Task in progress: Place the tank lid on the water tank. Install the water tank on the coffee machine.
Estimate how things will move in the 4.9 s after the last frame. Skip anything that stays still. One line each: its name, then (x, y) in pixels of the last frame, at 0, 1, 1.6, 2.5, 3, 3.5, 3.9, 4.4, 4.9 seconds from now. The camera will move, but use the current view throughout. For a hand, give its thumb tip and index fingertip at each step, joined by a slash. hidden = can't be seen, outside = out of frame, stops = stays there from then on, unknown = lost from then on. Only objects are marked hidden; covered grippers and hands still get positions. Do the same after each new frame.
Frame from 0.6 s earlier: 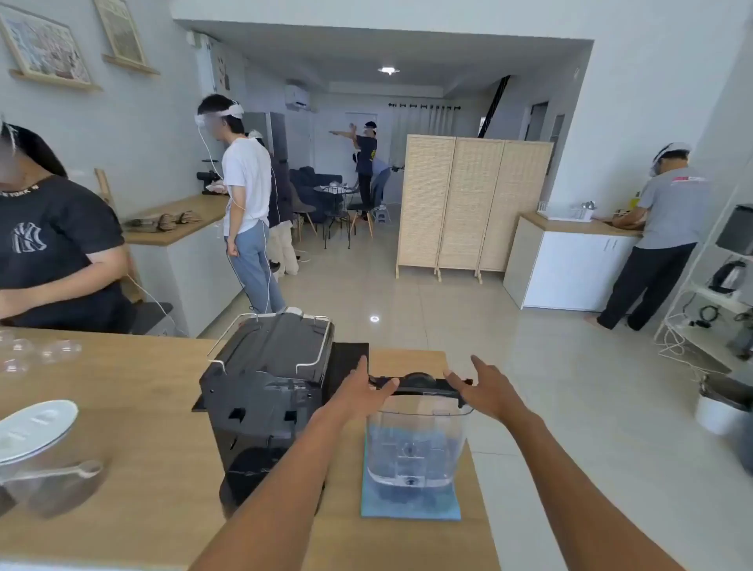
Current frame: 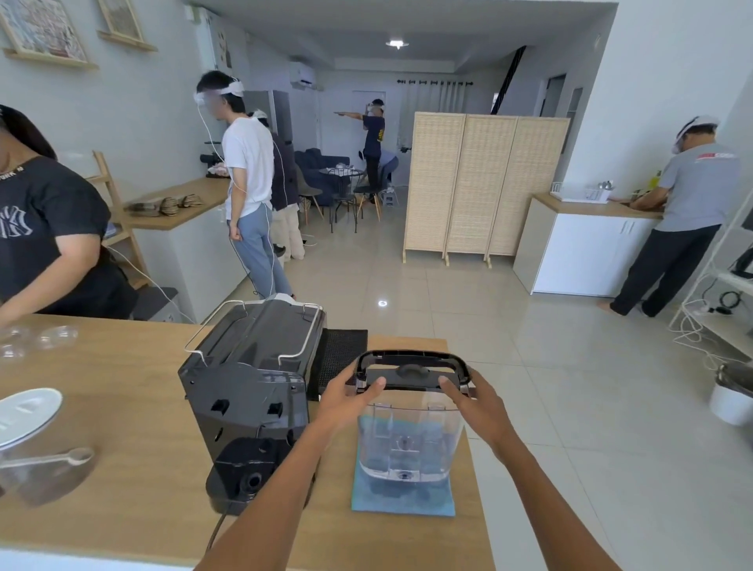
clear plastic water tank: (408, 429) (408, 429) (408, 434) (410, 432) (366, 446) (269, 459) (250, 447) stops
black tank lid: (412, 377) (413, 376) (414, 383) (413, 379) (355, 386) (239, 395) (221, 385) stops
left hand: (386, 378)/(366, 355) (371, 349)/(371, 347) (384, 387)/(356, 353) (394, 395)/(342, 352) (330, 416)/(278, 361) (205, 428)/(169, 373) (193, 409)/(167, 362) (193, 403)/(173, 357) (198, 411)/(174, 361)
right hand: (442, 377)/(450, 367) (449, 353)/(454, 341) (442, 390)/(464, 359) (446, 394)/(470, 361) (395, 407)/(430, 356) (265, 418)/(318, 367) (238, 406)/(295, 365) (241, 397)/(295, 362) (243, 403)/(299, 367)

